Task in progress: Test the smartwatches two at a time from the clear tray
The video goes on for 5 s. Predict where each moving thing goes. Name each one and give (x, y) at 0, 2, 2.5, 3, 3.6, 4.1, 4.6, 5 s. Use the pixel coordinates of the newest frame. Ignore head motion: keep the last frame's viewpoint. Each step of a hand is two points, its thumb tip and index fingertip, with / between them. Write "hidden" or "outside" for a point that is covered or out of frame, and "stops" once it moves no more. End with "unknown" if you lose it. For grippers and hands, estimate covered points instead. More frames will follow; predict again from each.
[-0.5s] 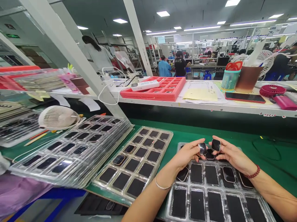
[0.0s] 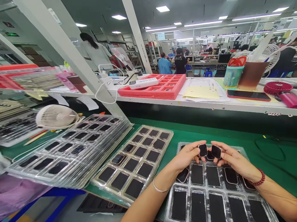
square smartwatch with metal rim: (203, 150) (200, 147) (200, 147) (201, 147) (207, 159) (206, 156) stops
square smartwatch with metal rim: (216, 151) (214, 174) (214, 174) (214, 174) (214, 173) (214, 160) (223, 152) (220, 150)
clear plastic watch tray: (214, 183) (214, 183) (214, 183) (214, 183) (216, 185) (214, 168) stops
left hand: (203, 149)/(206, 142) (199, 145)/(204, 141) (200, 146)/(204, 141) (201, 147)/(204, 141) (209, 159)/(212, 151) (207, 152)/(211, 146) (207, 156)/(212, 148) (205, 154)/(210, 147)

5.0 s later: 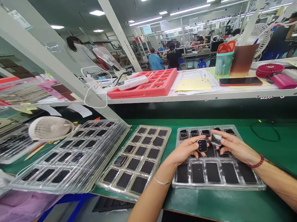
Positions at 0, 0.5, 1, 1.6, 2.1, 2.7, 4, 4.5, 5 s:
square smartwatch with metal rim: (216, 139) (213, 147) (214, 145) (218, 150) stops
left hand: (202, 144)/(206, 137) (203, 149)/(205, 139) (202, 150)/(204, 138) (203, 144)/(206, 144) (205, 149)/(206, 143) (205, 150)/(206, 145) (200, 150)/(206, 141) (205, 153)/(205, 142) (200, 142)/(205, 142)
right hand: (219, 139)/(212, 131) (214, 148)/(207, 143) (214, 147)/(207, 139) (214, 147)/(210, 147) (212, 149)/(208, 147) (213, 150)/(208, 147) (215, 154)/(210, 147) (215, 155)/(206, 144) (215, 148)/(208, 145)

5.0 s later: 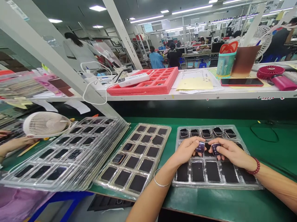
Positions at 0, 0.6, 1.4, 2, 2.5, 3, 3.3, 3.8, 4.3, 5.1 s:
left hand: (201, 141)/(206, 142) (205, 149)/(206, 144) (204, 148)/(206, 146) (203, 151)/(205, 141) (201, 149)/(204, 140) (202, 151)/(204, 138) (203, 149)/(205, 140) (202, 151)/(206, 142) (200, 153)/(208, 141) (202, 152)/(205, 139)
right hand: (215, 147)/(208, 144) (214, 150)/(208, 144) (214, 147)/(208, 147) (215, 150)/(208, 141) (217, 151)/(208, 144) (217, 152)/(208, 144) (217, 154)/(207, 145) (218, 154)/(207, 144) (219, 154)/(208, 143) (218, 152)/(207, 141)

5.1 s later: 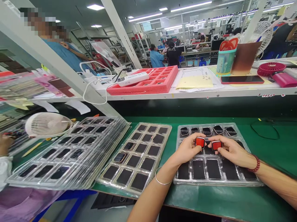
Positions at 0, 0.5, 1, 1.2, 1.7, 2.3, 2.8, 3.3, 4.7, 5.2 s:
square smartwatch with metal rim: (217, 146) (215, 146) (215, 147) (216, 147) (218, 149) (221, 145) (219, 145) (218, 145) (214, 139) (216, 142)
left hand: (202, 150)/(205, 138) (203, 149)/(205, 135) (204, 148)/(205, 140) (206, 148)/(205, 141) (203, 140)/(204, 141) (202, 140)/(204, 135) (203, 144)/(204, 135) (205, 145)/(204, 138) unknown
right hand: (218, 150)/(207, 139) (217, 149)/(208, 142) (218, 150)/(208, 142) (218, 149)/(208, 143) (216, 147)/(210, 148) (217, 148)/(214, 146) (216, 149)/(211, 144) (217, 148)/(211, 144) (211, 144)/(206, 137) (214, 147)/(208, 138)

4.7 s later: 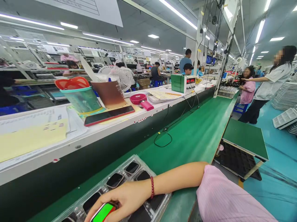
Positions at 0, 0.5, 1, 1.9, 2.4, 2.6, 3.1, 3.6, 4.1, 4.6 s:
square smartwatch with metal rim: (103, 213) (105, 215) (104, 216) outside (101, 207) (106, 193) (100, 215) (104, 218) (105, 217) (104, 220)
right hand: outside outside (111, 220)/outside outside (98, 218)/(93, 202) (109, 183)/(95, 210) outside/(91, 213) outside outside outside

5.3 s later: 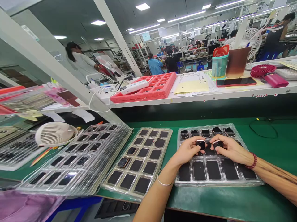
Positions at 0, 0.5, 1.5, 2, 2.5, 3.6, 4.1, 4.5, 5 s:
square smartwatch with metal rim: (200, 145) (200, 145) (196, 162) (191, 180) (195, 137) (197, 141) stops
square smartwatch with metal rim: (218, 145) (217, 145) (216, 142) outside outside (211, 141) (212, 140) stops
right hand: (217, 149)/(210, 145) (216, 151)/(210, 144) (220, 138)/(211, 133) outside/(210, 202) outside/(205, 209) (211, 148)/(204, 135) unknown

